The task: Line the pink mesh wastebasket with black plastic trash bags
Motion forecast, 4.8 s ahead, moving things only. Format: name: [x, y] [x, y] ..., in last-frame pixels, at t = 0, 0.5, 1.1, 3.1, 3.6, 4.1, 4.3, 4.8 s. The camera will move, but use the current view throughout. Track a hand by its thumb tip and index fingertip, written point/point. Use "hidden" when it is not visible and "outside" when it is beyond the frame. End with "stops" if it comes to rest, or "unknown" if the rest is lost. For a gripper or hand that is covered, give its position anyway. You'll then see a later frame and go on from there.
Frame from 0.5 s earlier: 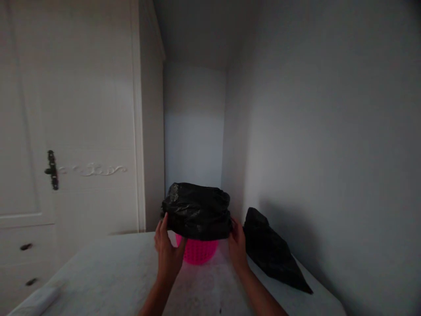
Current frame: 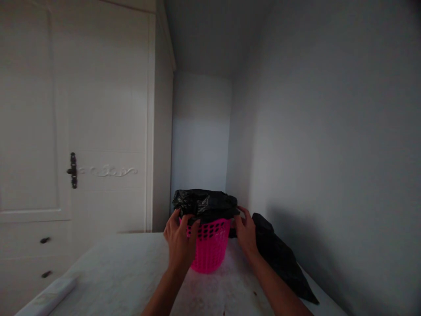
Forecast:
large black trash bag: [206, 205] [204, 207] [206, 211] [128, 283] stops
black trash bag with handles: [280, 256] [280, 256] [280, 256] [268, 211] [235, 175] [217, 223] stops
left hand: [194, 220]/[194, 216] [199, 209]/[200, 219] [198, 210]/[198, 221] [144, 292]/[137, 268] [204, 242]/[208, 230] [211, 218]/[208, 208] [206, 217]/[213, 210] [199, 211]/[209, 204]
right hand: [235, 210]/[235, 207] [230, 203]/[230, 204] [225, 187]/[223, 192] [279, 196]/[276, 190] [247, 163]/[247, 154] [217, 218]/[210, 206] [216, 222]/[211, 207] [217, 214]/[214, 213]

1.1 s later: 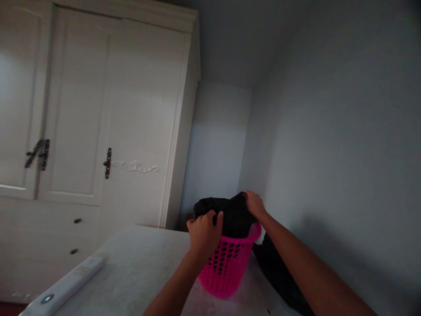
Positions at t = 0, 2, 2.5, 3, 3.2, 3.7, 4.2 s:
large black trash bag: [226, 215] [195, 258] stops
black trash bag with handles: [280, 276] [289, 225] [266, 187] [247, 227] [246, 228] [245, 228] [252, 229]
left hand: [219, 213]/[217, 223] [167, 281]/[163, 258] [225, 244]/[228, 233] [232, 222]/[228, 212] [226, 221]/[232, 215] [219, 214]/[228, 209] [236, 221]/[236, 218]
right hand: [242, 195]/[239, 199] [299, 211]/[296, 205] [268, 173]/[269, 165] [236, 223]/[230, 211] [235, 228]/[230, 212] [235, 220]/[232, 218] [242, 211]/[233, 210]

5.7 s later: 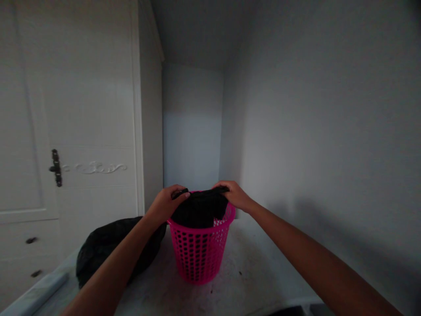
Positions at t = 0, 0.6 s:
left hand: [191, 194]/[189, 195] [156, 191]/[163, 189]
right hand: [220, 195]/[212, 194] [225, 210]/[235, 213]

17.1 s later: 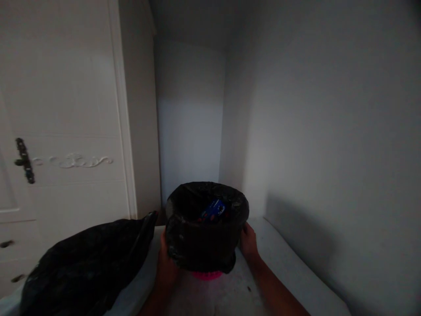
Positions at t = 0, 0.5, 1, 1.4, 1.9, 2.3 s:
pink mesh wastebasket: [207, 273] [205, 303] stops
black trash bag with handles: [206, 229] [202, 227] [198, 228] [196, 226] [199, 223] [202, 217]
right hand: [238, 222]/[235, 227] [258, 209]/[253, 204] [240, 203]/[235, 199] [251, 216]/[248, 209] [216, 263]/[213, 258] [246, 230]/[240, 227]

